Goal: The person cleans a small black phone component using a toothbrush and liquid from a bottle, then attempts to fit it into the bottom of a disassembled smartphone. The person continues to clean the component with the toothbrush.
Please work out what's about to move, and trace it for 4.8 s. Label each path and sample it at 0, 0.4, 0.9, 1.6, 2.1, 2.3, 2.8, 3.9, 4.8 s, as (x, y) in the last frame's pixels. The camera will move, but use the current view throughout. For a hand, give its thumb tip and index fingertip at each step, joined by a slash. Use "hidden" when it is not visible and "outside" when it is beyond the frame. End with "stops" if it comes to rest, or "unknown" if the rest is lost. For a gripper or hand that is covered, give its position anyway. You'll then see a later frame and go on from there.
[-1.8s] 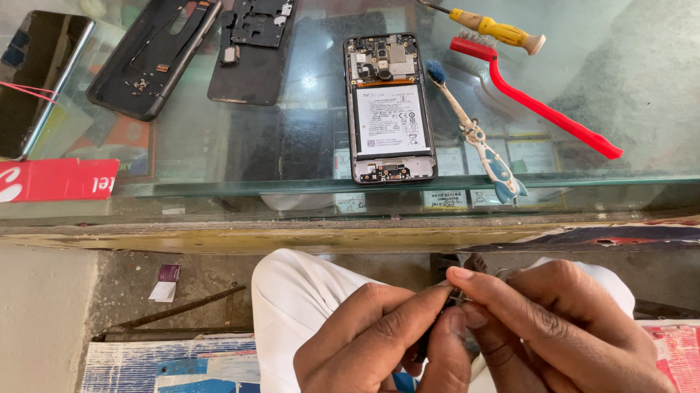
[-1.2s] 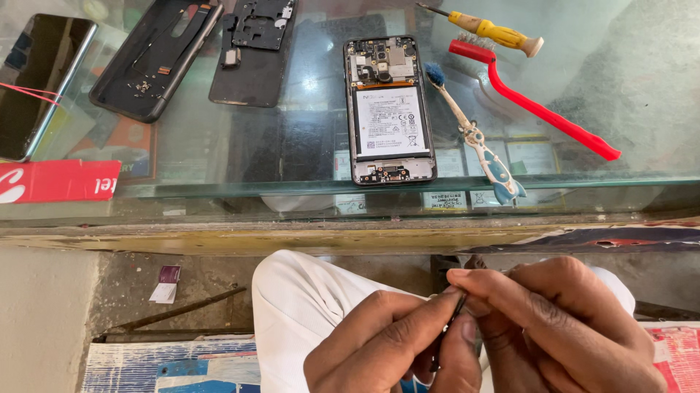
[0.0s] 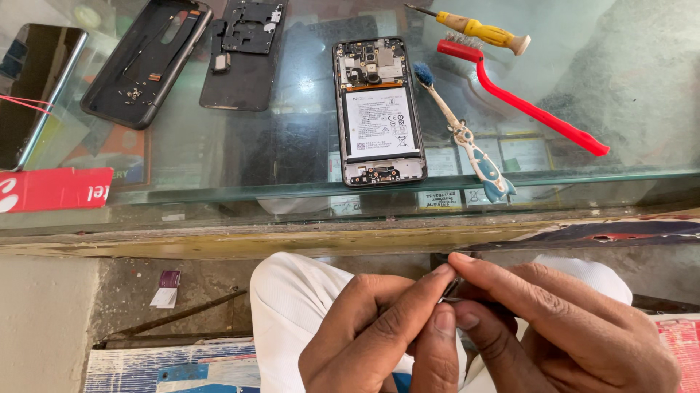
small black phone component: (450, 290) (439, 290) (431, 278) (412, 223) (407, 171) (401, 174) (402, 192) (416, 200) (416, 199)
left hand: (447, 303)/(445, 268) (443, 306)/(437, 270) (428, 288)/(423, 255) (409, 238)/(410, 204) (408, 186)/(407, 150) (397, 190)/(395, 159) (403, 204)/(402, 179) (412, 212)/(413, 181) (413, 212)/(415, 185)
right hand: (462, 309)/(470, 241) (449, 300)/(455, 246) (442, 283)/(447, 243) (427, 230)/(432, 186) (422, 174)/(421, 134) (414, 176)/(413, 138) (423, 198)/(420, 165) (438, 216)/(439, 180) (439, 207)/(440, 178)

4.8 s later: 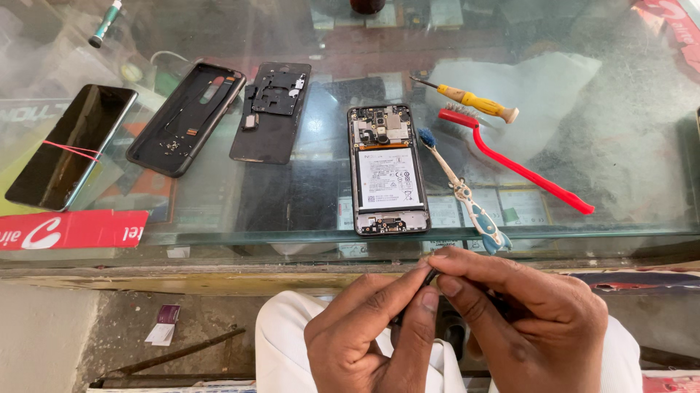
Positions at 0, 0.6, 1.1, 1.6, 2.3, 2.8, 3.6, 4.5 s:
small black phone component: (428, 279) (431, 285) (432, 283) (428, 283) (432, 285) (428, 281) (432, 282) (411, 289)
metal tweezers: hidden hidden (491, 306) (490, 309) (492, 306) (489, 305) (495, 299) (445, 291)
left hand: (426, 292)/(427, 266) (431, 298)/(431, 270) (429, 295)/(429, 270) (426, 297)/(428, 269) (428, 301)/(430, 276) (424, 295)/(427, 268) (429, 293)/(431, 269) (421, 304)/(403, 274)
right hand: (449, 283)/(449, 256) (453, 286)/(453, 258) (448, 295)/(447, 262) (443, 299)/(443, 261) (446, 298)/(443, 262) (442, 295)/(441, 258) (452, 280)/(448, 258) (465, 301)/(450, 270)

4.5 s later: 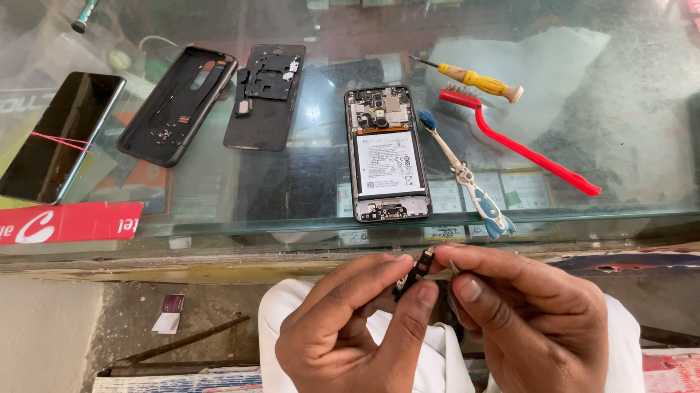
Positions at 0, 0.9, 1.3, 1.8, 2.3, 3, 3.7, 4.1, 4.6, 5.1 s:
small black phone component: (415, 274) (412, 272) (411, 276) (411, 273) (405, 272) (409, 275) (405, 273) (399, 267) (308, 203) (355, 128)
metal tweezers: (448, 275) (477, 287) (475, 295) (478, 294) (472, 294) (478, 296) (478, 293) (467, 287) (475, 179) (481, 101)
left hand: (425, 289)/(405, 259) (417, 283)/(406, 255) (419, 287)/(406, 263) (415, 284)/(402, 259) (412, 280)/(399, 258) (416, 284)/(404, 263) (412, 284)/(400, 263) (404, 280)/(392, 260) (301, 217)/(297, 200) (346, 134)/(340, 115)
right hand: (470, 285)/(454, 253) (439, 279)/(438, 234) (433, 283)/(433, 242) (435, 277)/(433, 242) (428, 278)/(425, 242) (434, 278)/(432, 244) (432, 273)/(424, 244) (422, 266)/(415, 239) (474, 166)/(479, 154) (442, 69)/(446, 61)

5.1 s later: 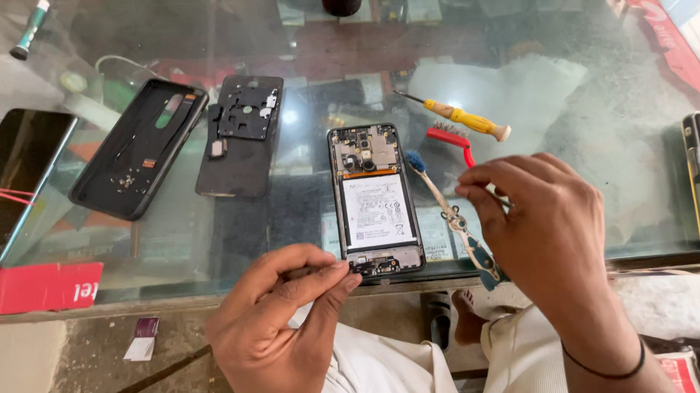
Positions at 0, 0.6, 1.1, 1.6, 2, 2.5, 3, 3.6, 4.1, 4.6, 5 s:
small black phone component: (361, 270) (377, 295) (372, 291) (403, 299) (413, 327) (394, 296) (396, 284) (390, 277) (386, 273) stops
metal tweezers: (501, 201) (523, 200) stops
left hand: (348, 272)/(342, 257) (372, 303)/(359, 301) (363, 301)/(353, 293) (388, 315)/(381, 300) (391, 340)/(386, 318) (370, 312)/(371, 302) (366, 300)/(369, 291) (372, 292)/(354, 271) (366, 289)/(359, 266) (362, 287)/(358, 270) (368, 290)/(365, 272)
right hand: (464, 180)/(468, 171) (443, 297)/(444, 289) (433, 291)/(444, 276) (441, 311)/(458, 291) (447, 320)/(442, 307) (435, 304)/(440, 285) (423, 291)/(427, 272) (425, 288)/(430, 273) (410, 283)/(417, 268) (409, 282)/(413, 265) (406, 278)/(426, 263)

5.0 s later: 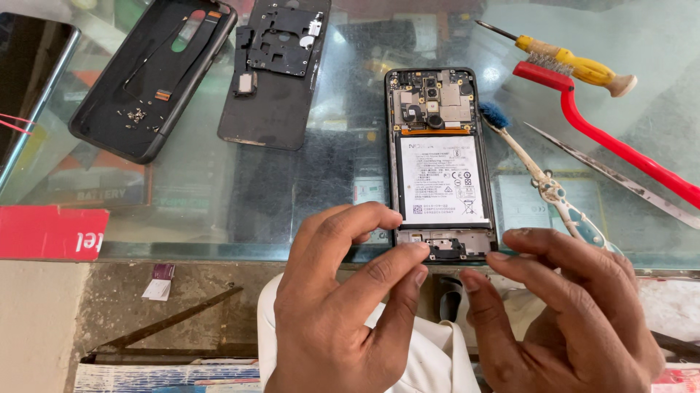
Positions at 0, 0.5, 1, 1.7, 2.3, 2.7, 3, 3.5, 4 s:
small black phone component: (443, 251) (445, 252) (443, 253) (437, 255) (439, 253) (438, 260) (431, 261) (434, 256) (437, 254)
right hand: (464, 261)/(499, 246) (458, 272)/(481, 248) (448, 275)/(468, 248) (459, 283)/(464, 254) (453, 283)/(457, 254) (457, 278)/(460, 248) (462, 286)/(459, 251) (461, 278)/(460, 248) (464, 285)/(460, 249)

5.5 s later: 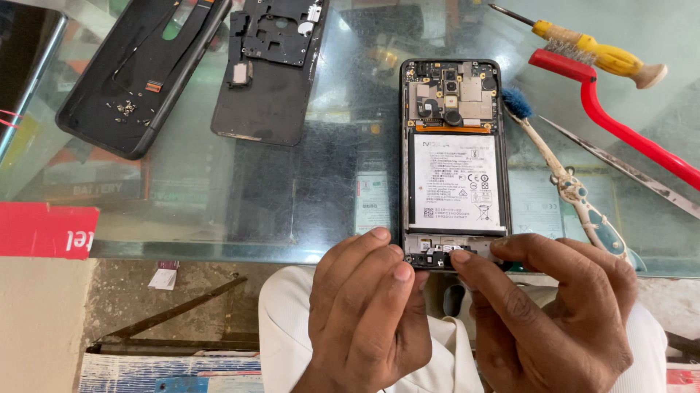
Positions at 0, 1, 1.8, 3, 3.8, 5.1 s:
small black phone component: (432, 260) (459, 273) (483, 278) (621, 298) (595, 286) (559, 270)
disassembled smartphone with white battery: (454, 166) (459, 181) (462, 187) (558, 227) (538, 220) (518, 198)
left hand: (421, 271)/(406, 268) (429, 294)/(428, 274) (437, 300)/(456, 267) (624, 342)/(589, 275) (598, 329)/(555, 267) (547, 312)/(525, 274)
right hand: (470, 281)/(470, 251) (498, 284)/(537, 269) (497, 278)/(521, 271) (650, 309)/(635, 276) (629, 300)/(607, 264) (579, 283)/(565, 255)

